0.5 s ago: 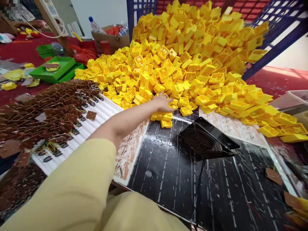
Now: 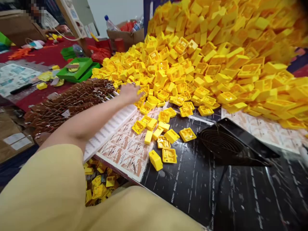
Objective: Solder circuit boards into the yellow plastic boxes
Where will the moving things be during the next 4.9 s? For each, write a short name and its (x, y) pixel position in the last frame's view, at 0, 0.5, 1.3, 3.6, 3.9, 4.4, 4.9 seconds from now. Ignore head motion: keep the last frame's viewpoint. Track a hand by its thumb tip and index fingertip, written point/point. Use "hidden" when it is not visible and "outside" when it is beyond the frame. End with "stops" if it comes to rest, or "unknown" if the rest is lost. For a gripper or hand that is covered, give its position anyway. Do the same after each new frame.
yellow soldering iron: hidden (220, 163) (194, 193) (187, 184) (191, 187) (188, 185) (184, 182)
yellow plastic box: hidden hidden hidden (147, 171) (155, 175) (155, 172) (155, 172)
yellow plastic box: hidden hidden hidden (186, 184) (191, 187) (188, 187) (185, 186)
brown circuit board with wires: (107, 113) (107, 113) (107, 113) (107, 113) (107, 113) (106, 109) (151, 157)

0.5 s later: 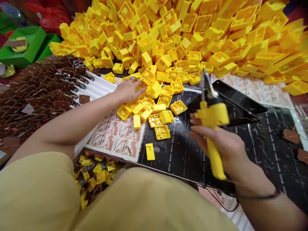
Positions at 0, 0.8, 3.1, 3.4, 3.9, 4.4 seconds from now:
yellow soldering iron: (212, 128) (188, 160) (181, 154) (185, 156) (182, 155) (178, 154)
yellow plastic box: hidden hidden (142, 151) (150, 153) (150, 151) (150, 151)
brown circuit board with wires: (84, 99) (84, 99) (84, 99) (84, 99) (82, 96) (143, 138)
left hand: (145, 89)/(141, 84) (152, 142)/(158, 134) (140, 158)/(152, 144) (148, 157)/(153, 145) (86, 94)/(79, 92) (147, 139)/(154, 130)
right hand: (188, 132)/(184, 126) (169, 163)/(173, 155) (167, 157)/(167, 149) (170, 158)/(167, 149) unknown

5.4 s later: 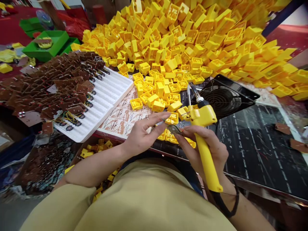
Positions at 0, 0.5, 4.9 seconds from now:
yellow soldering iron: (203, 133) (196, 130) (205, 153)
yellow plastic box: (189, 142) (188, 139) (190, 135)
brown circuit board with wires: (174, 130) hidden (147, 133)
left hand: (167, 127)/(173, 120) (165, 132)/(163, 132) (151, 129)/(152, 129)
right hand: (176, 136)/(183, 130) (171, 137)/(178, 127) (196, 150)/(199, 152)

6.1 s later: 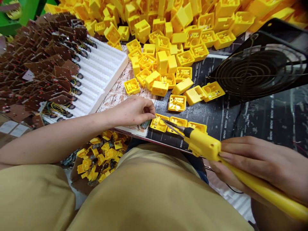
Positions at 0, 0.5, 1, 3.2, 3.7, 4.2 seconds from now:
yellow soldering iron: (222, 160) (213, 153) (231, 151) hidden hidden (280, 131)
brown circuit board with wires: (144, 124) (144, 124) (145, 124) (140, 130) (142, 124) (142, 124)
left hand: (151, 117)/(152, 118) (153, 115)/(153, 116) (153, 115)/(153, 117) (153, 123)/(154, 121) (89, 21)/(90, 21) (193, 101)/(198, 98)
right hand: (213, 158)/(216, 159) (203, 152)/(205, 155) (217, 152)/(223, 135) unknown

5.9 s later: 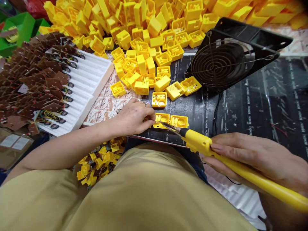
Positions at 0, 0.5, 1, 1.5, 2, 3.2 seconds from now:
yellow soldering iron: (217, 155) (212, 155) (231, 152) (218, 154) (224, 146) (227, 145)
left hand: (151, 120)/(151, 123) (151, 120)/(150, 124) (152, 120)/(150, 124) (152, 120)/(150, 123) (152, 113)/(152, 115) (156, 113)/(153, 114)
right hand: (207, 157)/(207, 149) (200, 157)/(201, 156) (223, 151)/(225, 149) (209, 164)/(215, 148) (216, 149)/(214, 131) (214, 144)/(223, 124)

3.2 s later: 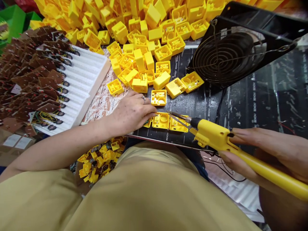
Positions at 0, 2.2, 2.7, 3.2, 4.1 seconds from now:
yellow soldering iron: (231, 148) hidden hidden (191, 112) (217, 126)
yellow plastic box: (148, 122) (149, 123) (107, 113) stops
yellow plastic box: (161, 121) (158, 123) (122, 116) stops
yellow plastic box: (180, 123) hidden hidden (162, 121) (162, 121)
brown circuit board with wires: hidden hidden hidden (43, 14) (177, 127)
left hand: (155, 113)/(152, 113) (150, 129)/(155, 111) (82, 38)/(74, 39) (36, 2)/(59, 28) (164, 129)/(175, 118)

